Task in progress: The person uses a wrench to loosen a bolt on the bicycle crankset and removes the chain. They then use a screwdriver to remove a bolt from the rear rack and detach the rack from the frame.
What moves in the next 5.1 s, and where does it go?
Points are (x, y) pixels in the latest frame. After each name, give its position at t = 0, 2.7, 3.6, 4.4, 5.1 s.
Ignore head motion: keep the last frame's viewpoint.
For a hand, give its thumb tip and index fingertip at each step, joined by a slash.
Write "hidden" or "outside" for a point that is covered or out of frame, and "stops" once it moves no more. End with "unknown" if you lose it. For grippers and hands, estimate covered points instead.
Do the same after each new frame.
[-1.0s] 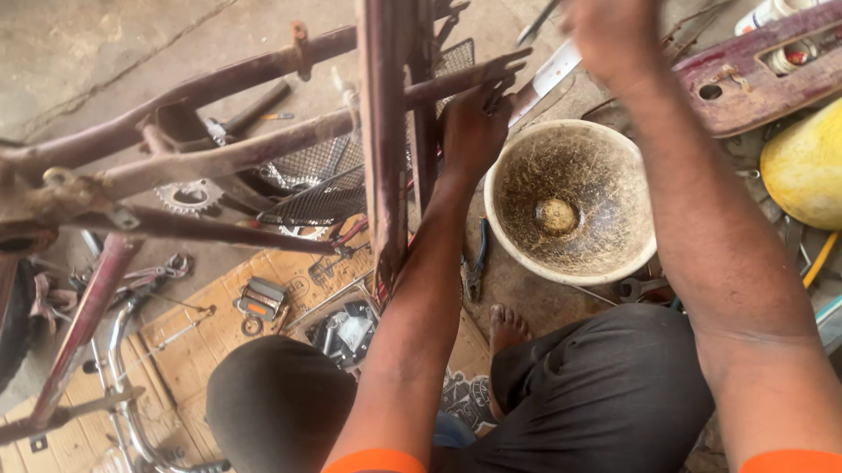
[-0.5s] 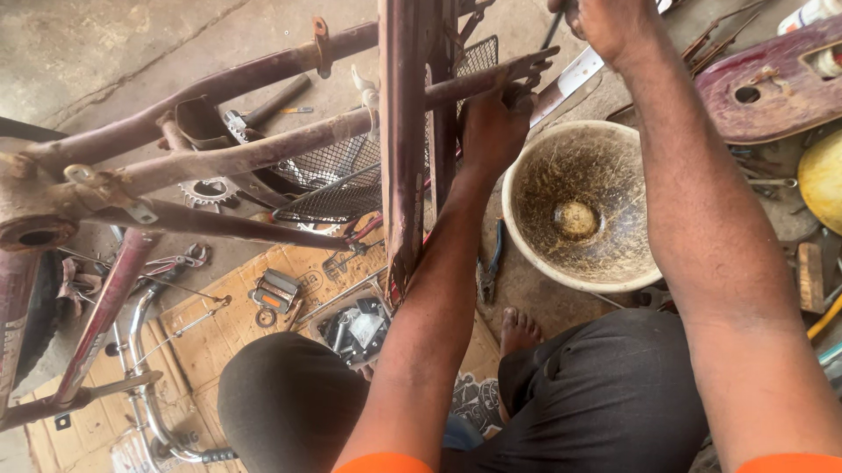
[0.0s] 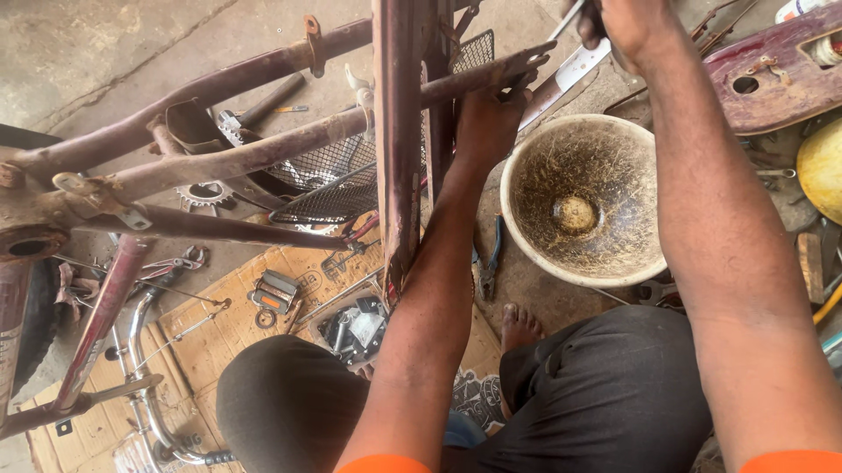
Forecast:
small steel wrench: (571, 18) (558, 40) (595, 76) (556, 78) (540, 112)
left hand: (529, 89)/(530, 61) (529, 103)/(526, 72) (525, 60)/(536, 47) (514, 66)/(526, 64) (528, 90)/(526, 66)
right hand: outside (553, 28)/(567, 22) (608, 78)/(604, 67) (548, 81)/(550, 80) (524, 102)/(519, 126)

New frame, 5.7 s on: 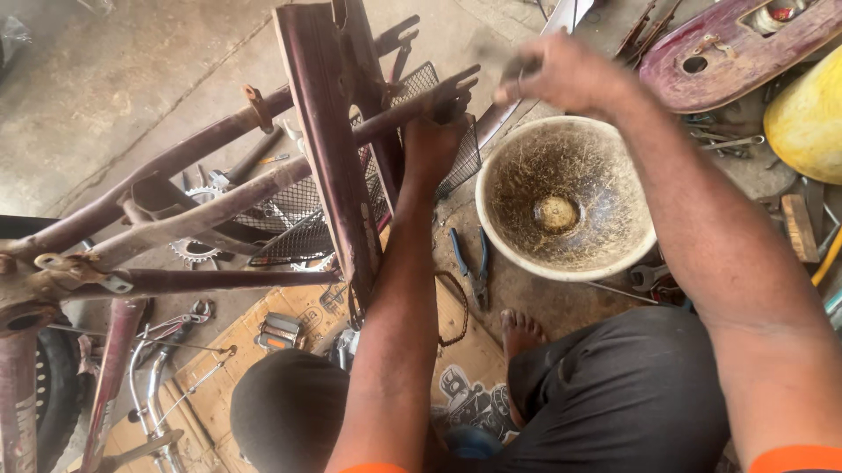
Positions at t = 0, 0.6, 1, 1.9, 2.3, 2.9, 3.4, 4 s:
small steel wrench: (518, 72) (485, 123) (494, 46) (483, 85) (478, 76) (473, 85) (480, 87) (488, 89)
left hand: (468, 118)/(466, 94) (470, 112)/(469, 104) (468, 113)/(463, 98) (461, 108)/(462, 83) (466, 103)/(463, 75) (466, 104)/(469, 80) (464, 108)/(472, 101) (455, 107)/(464, 103)
right hand: (507, 77)/(513, 78) (463, 120)/(463, 144) (495, 46)/(514, 39) (469, 98)/(469, 112) (469, 99)/(471, 89) (465, 95)/(473, 90) (473, 93)/(479, 107) (465, 101)/(466, 100)

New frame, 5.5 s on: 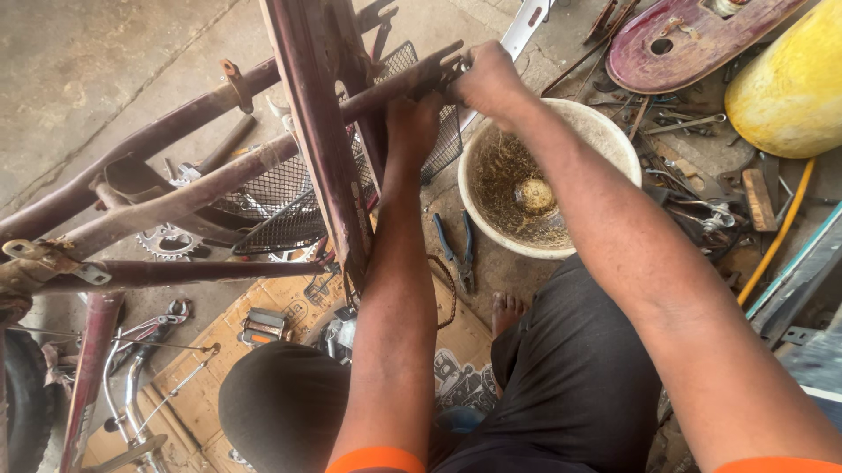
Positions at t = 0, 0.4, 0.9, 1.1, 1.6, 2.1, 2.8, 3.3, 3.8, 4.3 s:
small steel wrench: (458, 71) (464, 66) (462, 71) (462, 62) (458, 66) (468, 98) (475, 116) (485, 114) stops
left hand: (440, 88)/(447, 78) (432, 76)/(436, 51) (428, 80)/(438, 73) (426, 79)/(437, 74) (429, 79)/(440, 79) (438, 74)/(450, 82) (439, 74)/(452, 90) (439, 76)/(449, 85) (437, 77)/(452, 80) (437, 76)/(448, 87)
right hand: (444, 91)/(445, 81) (449, 87)/(448, 81) (442, 84)/(447, 86) (441, 88)/(449, 77) (446, 89)/(450, 80) (453, 88)/(457, 76) (461, 91)/(464, 77) (457, 87)/(456, 82) (452, 93)/(455, 87) (453, 92)/(454, 88)

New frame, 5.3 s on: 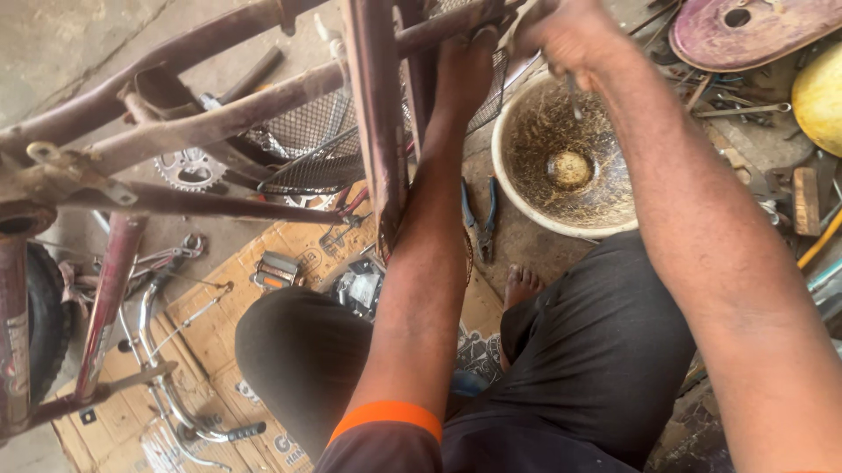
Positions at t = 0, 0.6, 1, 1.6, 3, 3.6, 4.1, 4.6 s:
small steel wrench: (559, 72) hidden hidden hidden (563, 148) stops
red-handled screwdriver: hidden (398, 243) (398, 243) (398, 243) (398, 243) (593, 231) (827, 82) (600, 132)
left hand: (497, 12)/(506, 36) (557, 146)/(556, 107) (353, 121)/(334, 128) (391, 170)/(387, 176) (390, 197)/(328, 110) (512, 104)/(483, 65) (470, 91)/(434, 28) (468, 98)/(459, 59)
right hand: (521, 57)/(521, 45) (539, 124)/(546, 117) (496, 113)/(504, 109) (447, 146)/(439, 140) (424, 226)/(414, 210) (605, 225)/(580, 218) (782, 19)/(747, 40) (540, 158)/(557, 119)

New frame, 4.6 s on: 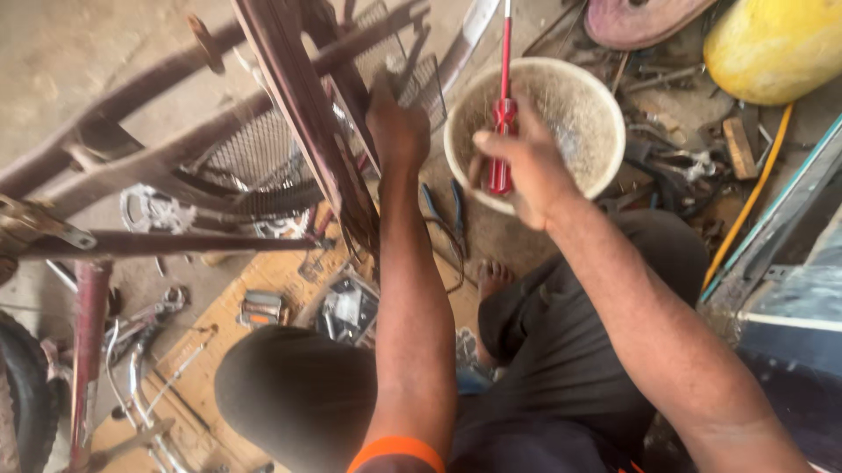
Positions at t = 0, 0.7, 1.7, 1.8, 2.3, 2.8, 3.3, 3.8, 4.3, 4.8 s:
red-handled screwdriver: (504, 105) (469, 152) (464, 150) (467, 152) (461, 152) (466, 141) (460, 147) (465, 140) stops
left hand: (408, 108)/(393, 74) (400, 117)/(377, 64) (406, 113)/(372, 67) (404, 108)/(368, 60) (405, 116)/(381, 67) (404, 110)/(370, 58) (405, 108)/(371, 61) (404, 104)/(369, 47) (403, 103)/(374, 52) (406, 105)/(372, 57)
right hand: (476, 146)/(486, 110) (479, 199)/(482, 165) (473, 190)/(482, 151) (490, 170)/(482, 160) (478, 183)/(472, 173) (494, 162)/(500, 144) (475, 182)/(470, 171) (493, 164)/(499, 144) (482, 182)/(487, 153) (513, 146)/(509, 146)

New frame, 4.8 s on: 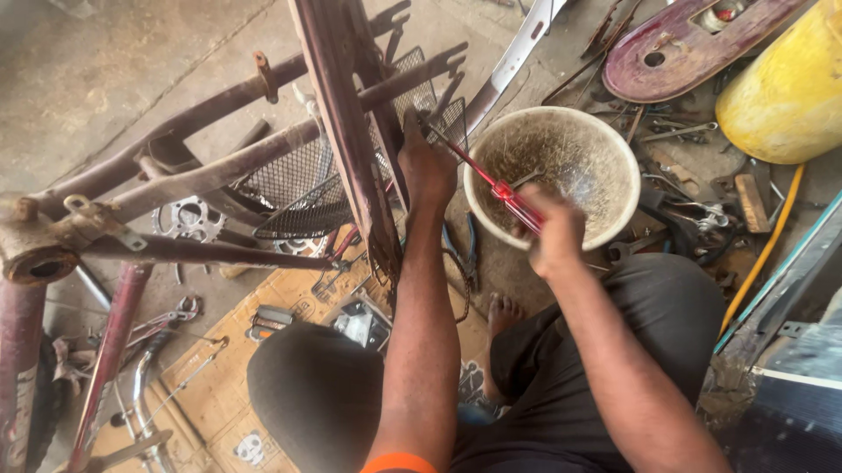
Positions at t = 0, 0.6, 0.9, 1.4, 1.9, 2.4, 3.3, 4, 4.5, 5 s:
red-handled screwdriver: (491, 181) (491, 181) (492, 183) (489, 187) (494, 185) (495, 181) (505, 172) (461, 180) (461, 177) (461, 173)
left hand: (433, 145)/(405, 100) (434, 151)/(420, 111) (434, 152)/(408, 105) (435, 154)/(410, 107) (436, 139)/(406, 90) (434, 155)/(407, 104) (429, 153)/(405, 124) (433, 144)/(410, 114) (420, 150)/(409, 113) (423, 154)/(396, 111)
right hand: (531, 189)/(527, 189) (507, 209)/(519, 192) (506, 210)/(518, 186) (502, 216)/(493, 212) (536, 189)/(530, 187) (485, 179)/(475, 171) (467, 151)/(467, 145) (425, 128)/(430, 127) (417, 125)/(421, 113) (462, 86)/(466, 85)

